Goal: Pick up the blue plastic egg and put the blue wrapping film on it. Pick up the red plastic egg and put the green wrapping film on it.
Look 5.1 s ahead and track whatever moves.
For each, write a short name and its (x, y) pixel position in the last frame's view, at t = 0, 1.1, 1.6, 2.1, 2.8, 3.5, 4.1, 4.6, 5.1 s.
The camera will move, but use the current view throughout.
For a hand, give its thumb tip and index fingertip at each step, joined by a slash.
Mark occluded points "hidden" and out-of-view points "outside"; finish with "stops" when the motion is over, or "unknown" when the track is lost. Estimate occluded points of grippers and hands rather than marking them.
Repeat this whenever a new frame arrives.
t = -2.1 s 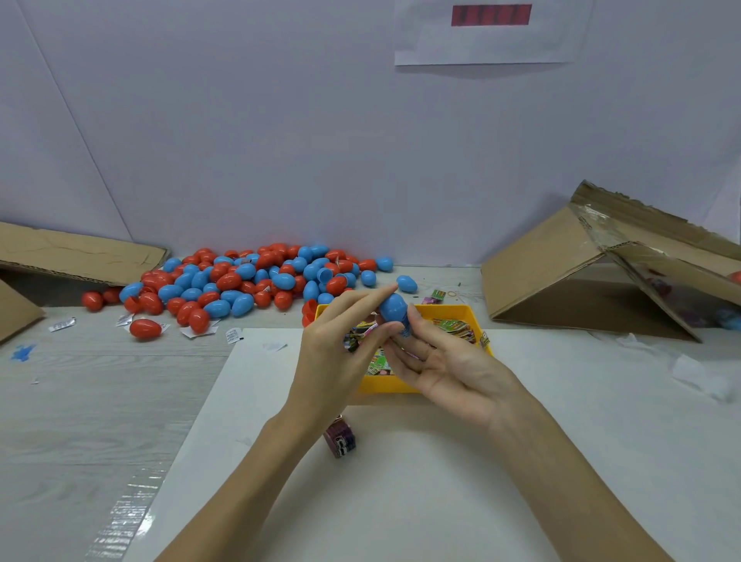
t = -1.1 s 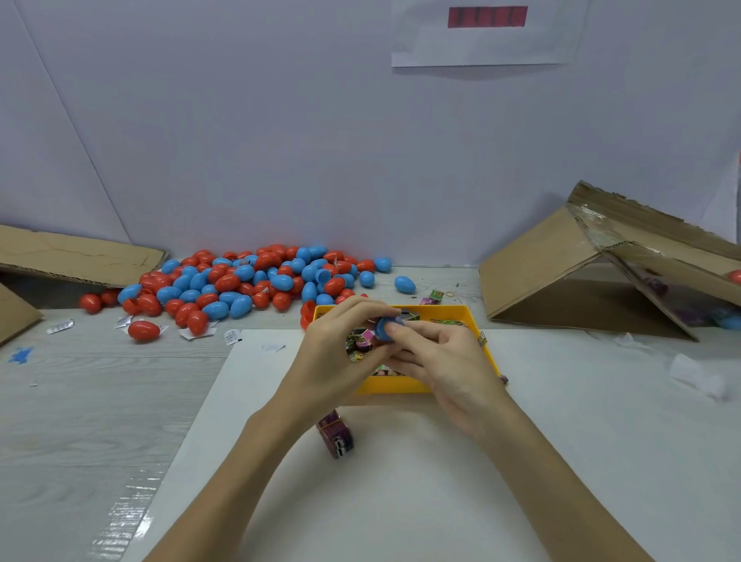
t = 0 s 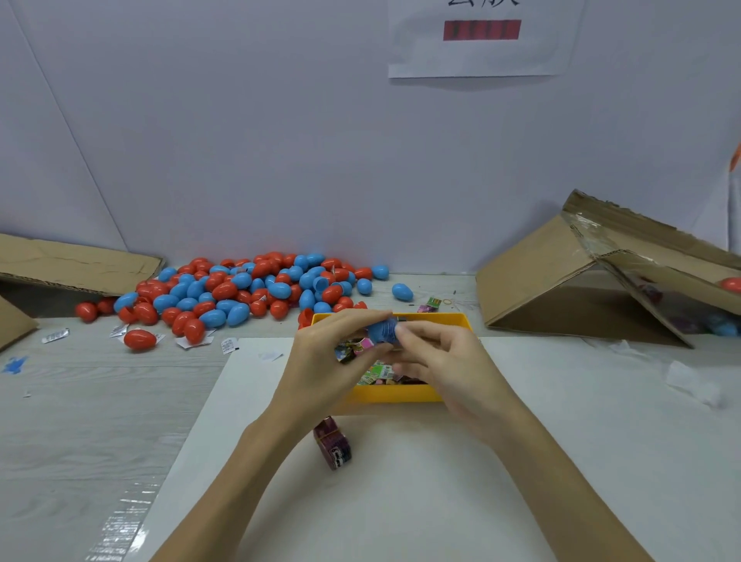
red plastic egg: hidden hidden hidden (358, 326) (376, 329) (338, 319) (345, 322) (349, 325) (352, 332)
left hand: (383, 347)/(386, 306) (291, 330)/(302, 313) (345, 292)/(344, 294) (377, 337)/(362, 308) (367, 321)/(372, 318) (321, 303)/(340, 308) (332, 306)/(348, 313) (337, 308)/(350, 313) (343, 316)/(353, 313)
right hand: (398, 326)/(384, 326) (448, 303)/(426, 319) (434, 313)/(418, 331) (404, 330)/(400, 310) (371, 348)/(382, 303) (404, 330)/(407, 343) (378, 357)/(381, 370) (379, 345)/(371, 363) (399, 339)/(400, 337)

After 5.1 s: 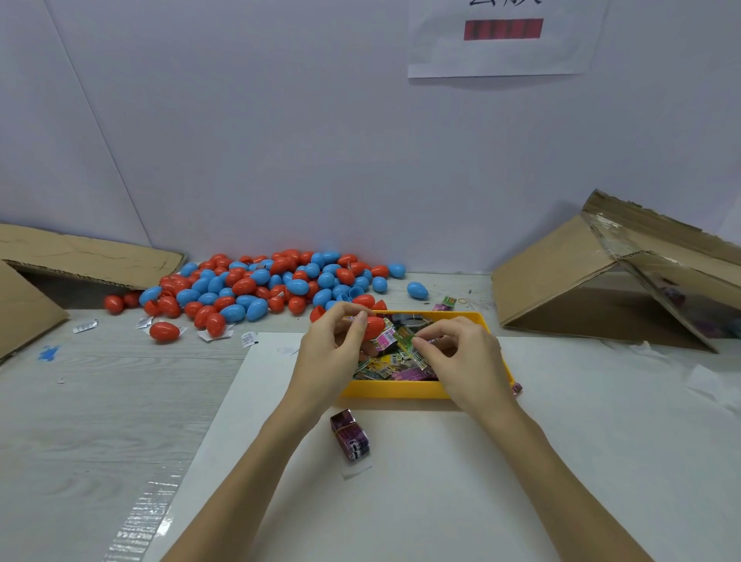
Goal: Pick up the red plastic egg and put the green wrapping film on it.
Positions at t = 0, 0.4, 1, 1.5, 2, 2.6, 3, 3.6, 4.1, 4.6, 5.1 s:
red plastic egg: (370, 328) (369, 336) (363, 342) hidden hidden (365, 339) (368, 343) (381, 324) (390, 332) stops
green wrapping film: (409, 344) (408, 334) (392, 331) (389, 328) (408, 330) (398, 324) (394, 337) (415, 332) stops
left hand: (362, 312)/(371, 310) (388, 332)/(392, 323) (392, 334)/(386, 327) (392, 347)/(385, 333) (389, 356)/(385, 335) (397, 332)/(388, 325) (390, 350)/(390, 341) (387, 329)/(386, 306) (395, 333)/(390, 316) (388, 327)/(386, 313) (388, 323)/(387, 312)
right hand: (416, 336)/(417, 334) (415, 335)/(414, 337) (404, 339)/(399, 339) (400, 338)/(395, 328) (428, 322)/(424, 317) (416, 324)/(414, 317) (402, 343)/(394, 335) (422, 319)/(420, 338) (418, 320)/(410, 340) (418, 321)/(413, 346) (420, 318)/(417, 351)

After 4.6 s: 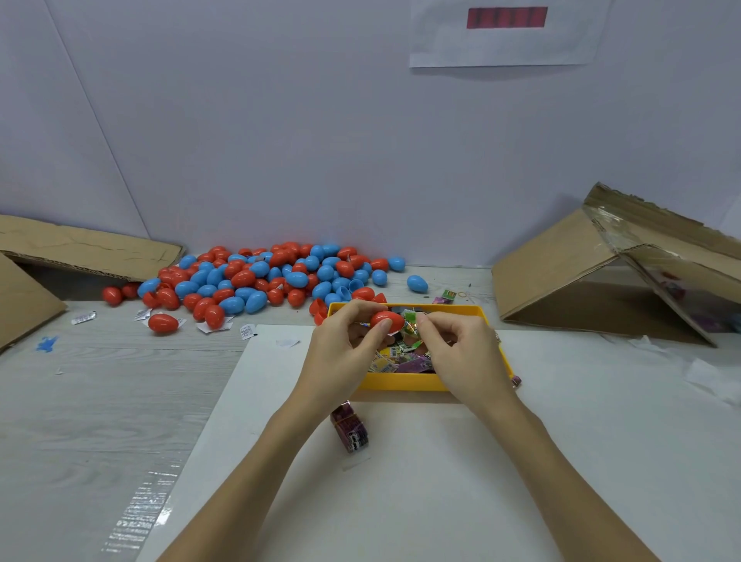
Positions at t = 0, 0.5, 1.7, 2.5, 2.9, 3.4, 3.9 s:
red plastic egg: (387, 322) (387, 320) (389, 316) (400, 307) (407, 320) (398, 328) (392, 327)
left hand: (388, 319)/(385, 305) (388, 315)/(387, 304) (391, 323)/(391, 292) (402, 321)/(398, 281) (401, 320)/(407, 294) (399, 344)/(408, 314) (398, 338)/(405, 304)
right hand: (418, 313)/(413, 339) (420, 311)/(417, 343) (401, 320)/(403, 307) (409, 306)/(387, 310) (409, 304)/(383, 311) (388, 326)/(394, 314) (394, 321)/(392, 305)

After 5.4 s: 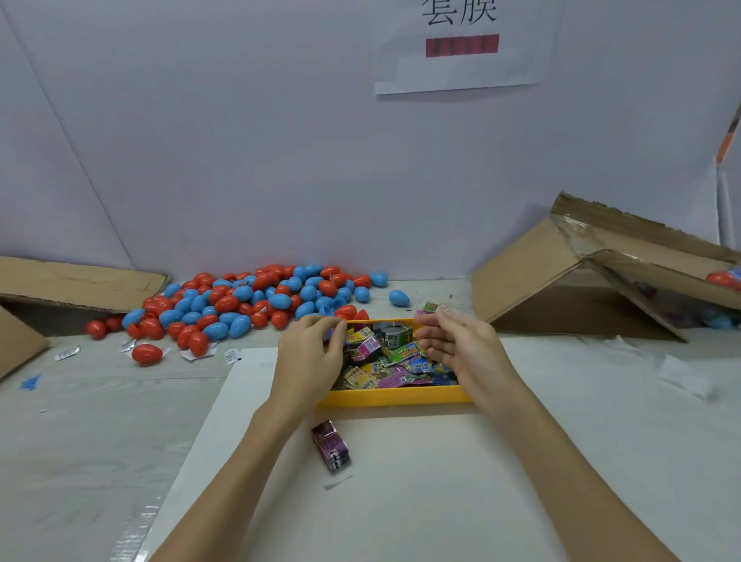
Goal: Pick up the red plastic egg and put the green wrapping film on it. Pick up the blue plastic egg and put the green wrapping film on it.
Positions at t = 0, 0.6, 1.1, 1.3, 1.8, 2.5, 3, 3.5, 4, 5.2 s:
blue plastic egg: (399, 299) (387, 307) (375, 316) (358, 325) (368, 336) (339, 328) (354, 339) (357, 339) (358, 328) (357, 343)
green wrapping film: hidden hidden hidden hidden hidden (392, 349) (384, 334) (392, 343) (388, 350) (393, 342)
left hand: (342, 322)/(342, 320) (411, 297)/(401, 302) (392, 326)/(385, 303) (370, 328)/(359, 307) (368, 333)/(373, 317) (345, 327)/(352, 314) (378, 332)/(372, 324) (373, 338)/(375, 333) (370, 335)/(361, 311) (387, 339)/(384, 328)
right hand: (437, 311)/(416, 320) (438, 313)/(415, 324) (429, 315)/(410, 331) (423, 321)/(408, 329) (371, 353)/(375, 311) (394, 344)/(392, 340) (395, 334)/(391, 326) (412, 311)/(389, 334) (389, 348)/(385, 339) (385, 346)/(380, 336)

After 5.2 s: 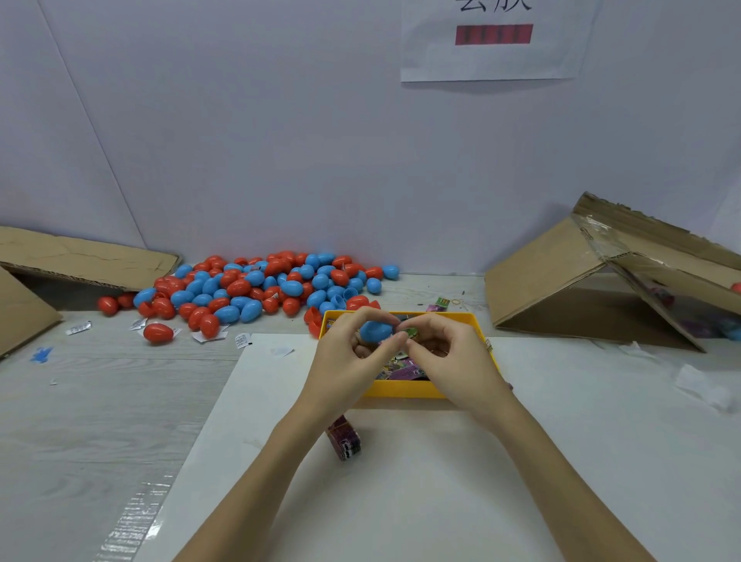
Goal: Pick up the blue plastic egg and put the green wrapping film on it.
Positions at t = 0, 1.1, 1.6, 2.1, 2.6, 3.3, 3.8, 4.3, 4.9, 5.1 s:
blue plastic egg: (375, 333) (368, 339) (370, 345) (398, 335) (399, 337) (393, 325) (394, 321) (399, 318) stops
green wrapping film: (410, 334) (402, 339) (400, 343) (416, 335) (417, 334) (405, 317) (406, 320) (413, 337) stops
left hand: (404, 330)/(401, 319) (399, 329)/(399, 329) (397, 342)/(397, 341) (401, 342)/(395, 324) (402, 336)/(399, 324) (395, 328)/(388, 312) (398, 331)/(394, 304) (403, 334)/(396, 295) stops
right hand: (401, 338)/(396, 327) (404, 333)/(398, 327) (400, 344)/(396, 337) (420, 319)/(419, 324) (422, 317)/(422, 320) (412, 322)/(412, 305) (408, 324)/(411, 309) (410, 318)/(392, 319) (405, 318)/(383, 323) (404, 316)/(378, 325)

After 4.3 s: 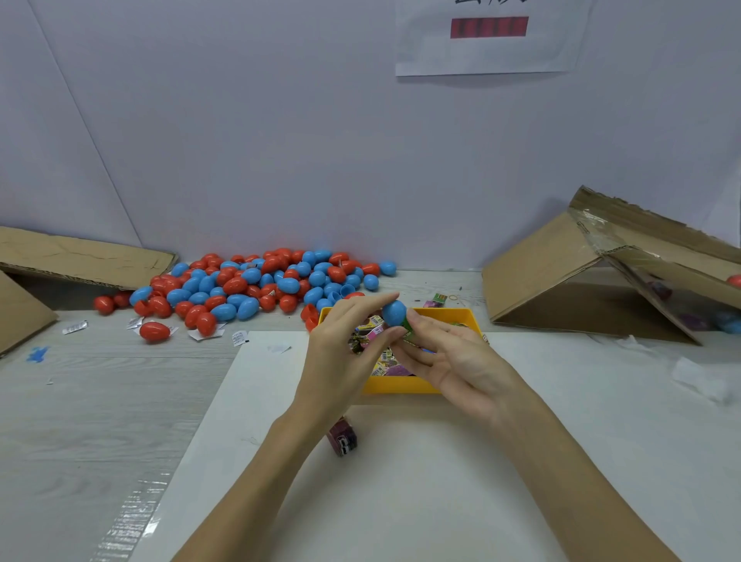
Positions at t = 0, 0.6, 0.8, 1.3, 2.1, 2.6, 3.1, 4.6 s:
blue plastic egg: (395, 314) (396, 319) (396, 320) (394, 326) (392, 330) (395, 326) (389, 327) (720, 262)
green wrapping film: (409, 333) (404, 331) (403, 331) (404, 335) (401, 330) (402, 326) (396, 327) (728, 264)
left hand: (399, 330)/(392, 290) (392, 326)/(391, 291) (390, 323)/(392, 293) (401, 327)/(400, 301) (389, 348)/(395, 318) (388, 344)/(387, 313) (390, 346)/(381, 322) (347, 318)/(345, 316)
right hand: (406, 314)/(389, 315) (400, 313)/(379, 319) (399, 312)/(374, 321) (400, 311)/(379, 321) (375, 331)/(390, 317) (376, 329)/(395, 314) (372, 334)/(387, 317) (448, 304)/(432, 296)

